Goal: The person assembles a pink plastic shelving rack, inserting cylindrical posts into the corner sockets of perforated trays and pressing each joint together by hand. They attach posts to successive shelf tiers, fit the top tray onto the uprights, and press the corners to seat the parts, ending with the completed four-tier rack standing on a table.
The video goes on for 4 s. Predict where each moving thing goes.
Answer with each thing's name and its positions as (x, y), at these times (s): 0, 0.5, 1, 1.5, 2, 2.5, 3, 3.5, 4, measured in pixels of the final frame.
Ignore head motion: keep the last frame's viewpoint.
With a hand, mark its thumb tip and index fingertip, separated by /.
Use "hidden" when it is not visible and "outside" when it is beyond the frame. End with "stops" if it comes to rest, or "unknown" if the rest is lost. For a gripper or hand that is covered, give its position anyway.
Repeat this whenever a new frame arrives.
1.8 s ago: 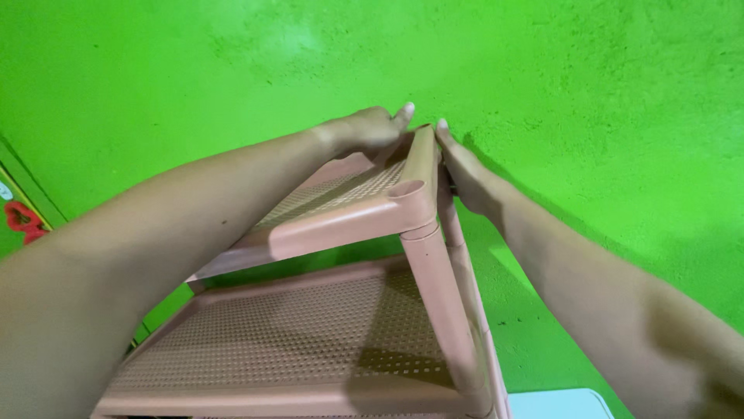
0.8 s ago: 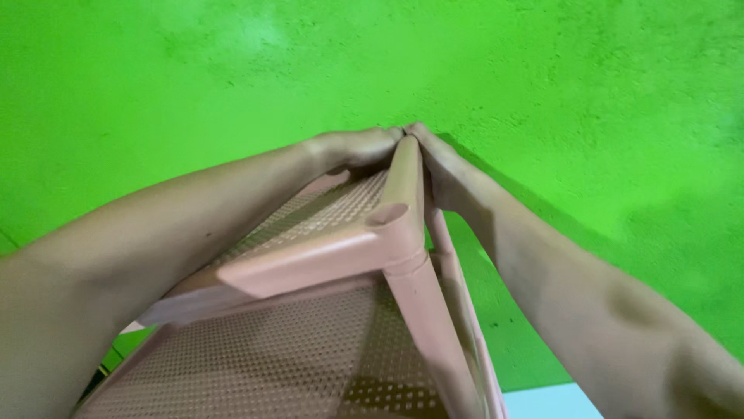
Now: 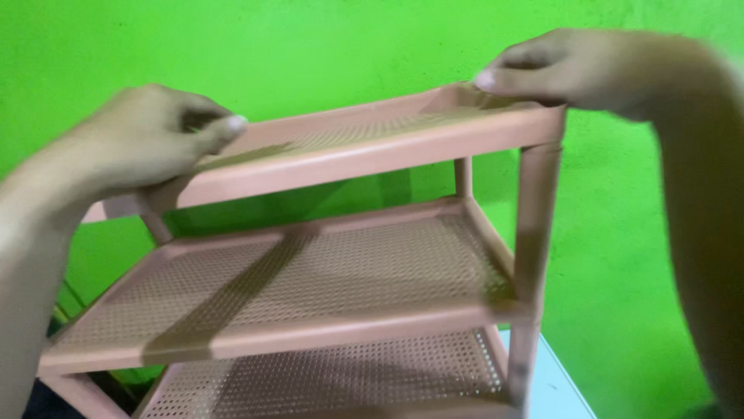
pink four-tier plastic rack: (308, 285) (273, 325) (265, 322) (154, 346) (11, 333) (99, 328) (169, 314) (172, 306) (175, 303)
left hand: (224, 130)/(210, 133) (54, 171)/(54, 184) outside/(23, 186) outside/(3, 195) outside/(18, 218) (47, 193)/(72, 186) (124, 144)/(163, 150) (135, 138)/(164, 157) (130, 138)/(168, 166)
right hand: (485, 89)/(497, 86) (343, 133)/(390, 149) (380, 139)/(401, 150) (165, 220)/(149, 197) outside/(11, 227) (84, 170)/(119, 194) (48, 189)/(110, 157) (84, 193)/(128, 150) (106, 191)/(136, 157)

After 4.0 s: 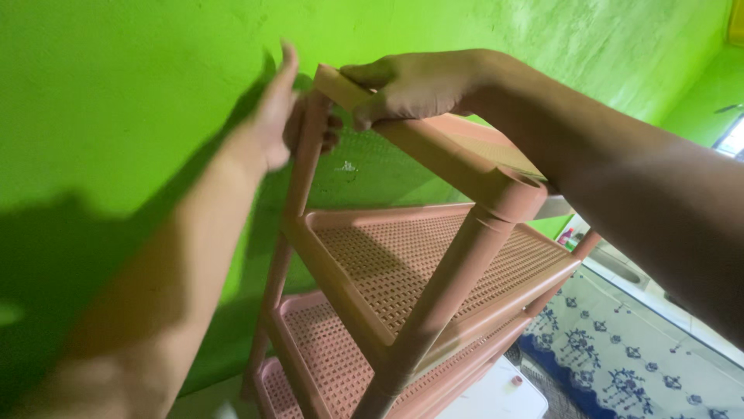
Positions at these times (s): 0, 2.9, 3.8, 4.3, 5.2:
pink four-tier plastic rack: (418, 274) hidden (538, 275) (571, 249) (539, 271)
small pink plastic cap: (516, 382) hidden (652, 153) (564, 131) outside
right hand: (362, 130)/(332, 85) (531, 243)/(528, 243) (618, 127)/(595, 127) (519, 109)/(506, 115) (583, 119)/(546, 97)

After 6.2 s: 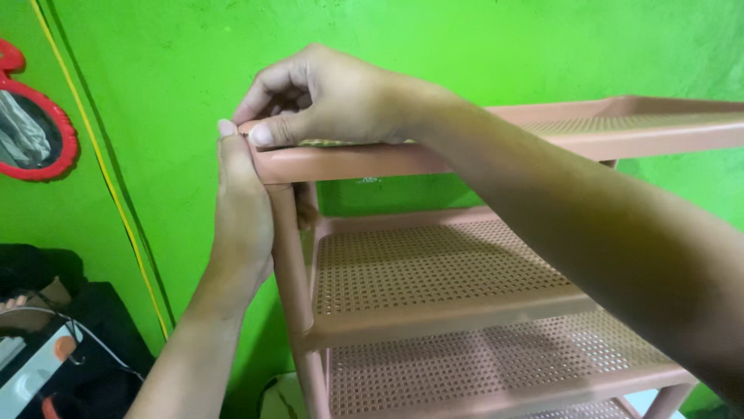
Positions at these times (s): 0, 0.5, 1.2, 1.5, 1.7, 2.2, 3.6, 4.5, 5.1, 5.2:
small pink plastic cap: (250, 128) (263, 138) (267, 143) (268, 146) hidden hidden (265, 142) stops
right hand: (251, 143)/(238, 126) (261, 134)/(243, 129) (245, 140)/(278, 143) (248, 127)/(244, 134) (255, 145)/(283, 145) (254, 141)/(278, 145) (251, 138)/(260, 140) (263, 132)/(251, 143) (259, 138)/(252, 137) (251, 142)/(265, 141)

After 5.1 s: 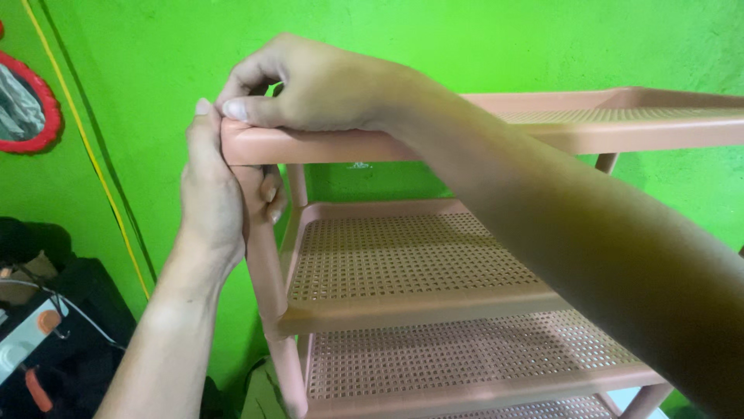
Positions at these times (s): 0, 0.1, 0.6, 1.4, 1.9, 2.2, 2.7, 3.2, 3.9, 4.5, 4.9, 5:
pink four-tier plastic rack: (463, 276) (462, 275) (462, 278) (463, 276) (463, 278) (464, 280) (465, 281) (462, 278) (460, 278) (457, 280) (501, 267) (518, 264)
left hand: (196, 103)/(271, 134) (193, 104)/(271, 137) (167, 102)/(269, 140) (172, 102)/(274, 140) (187, 106)/(271, 132) (205, 104)/(277, 125) (212, 106)/(269, 97) (181, 106)/(275, 98) (182, 113)/(264, 119) (193, 126)/(243, 106) (557, 124)/(543, 102) (645, 128)/(620, 116)
right hand: (225, 117)/(222, 116) (218, 121)/(238, 120) (206, 120)/(234, 122) (222, 126)/(265, 121) (221, 123)/(267, 124) (209, 109)/(213, 111) (207, 53)/(225, 113) (228, 32)/(260, 117) (221, 8)/(261, 114) (263, 57)/(287, 93) (542, 54)/(542, 60) (615, 56)/(619, 54)

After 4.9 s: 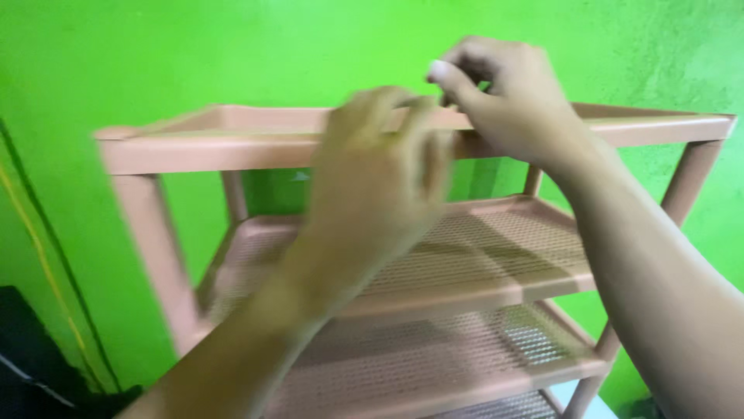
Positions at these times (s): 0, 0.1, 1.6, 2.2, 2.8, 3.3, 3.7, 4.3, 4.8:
pink four-tier plastic rack: (401, 274) (425, 270) (529, 225) (545, 225) (495, 252) (436, 255) (425, 236) (439, 206) (447, 200)
left hand: (440, 136)/(429, 115) (527, 139)/(509, 128) (653, 141)/(660, 137) (657, 140)/(660, 149) (589, 189)/(585, 191) (519, 173)/(518, 178) (533, 160)/(531, 164) (515, 166)/(511, 169) (512, 166)/(506, 169)
right hand: (437, 72)/(443, 78) (506, 74)/(513, 73) (677, 79)/(614, 97) (637, 63)/(574, 85) (617, 58)/(558, 91) (540, 109)/(524, 102) (522, 96)/(485, 115) (527, 95)/(491, 112) (520, 97)/(501, 116)

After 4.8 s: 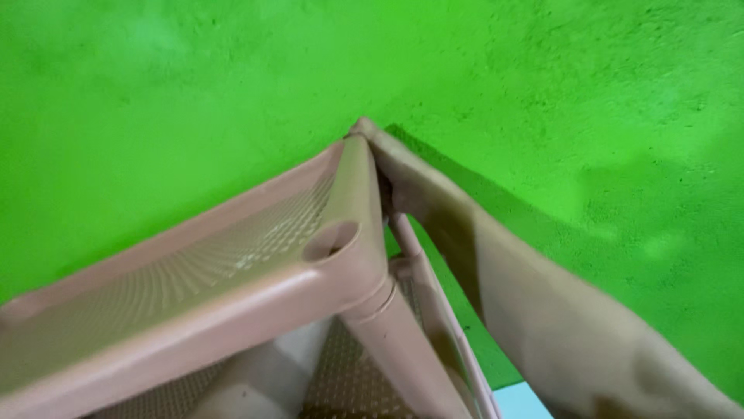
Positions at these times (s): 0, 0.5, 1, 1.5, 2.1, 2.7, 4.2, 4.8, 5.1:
pink four-tier plastic rack: (232, 349) (225, 383) outside outside outside outside outside outside outside
left hand: (366, 234)/(372, 232) (370, 222)/(377, 219) (351, 263)/(357, 253) outside outside outside outside outside outside
right hand: (353, 128)/(346, 160) (300, 88)/(308, 95) (288, 98)/(310, 113) (286, 205)/(312, 206) (47, 370)/(118, 336) outside (403, 371)/(415, 360) (484, 329)/(520, 360) (490, 327)/(520, 344)

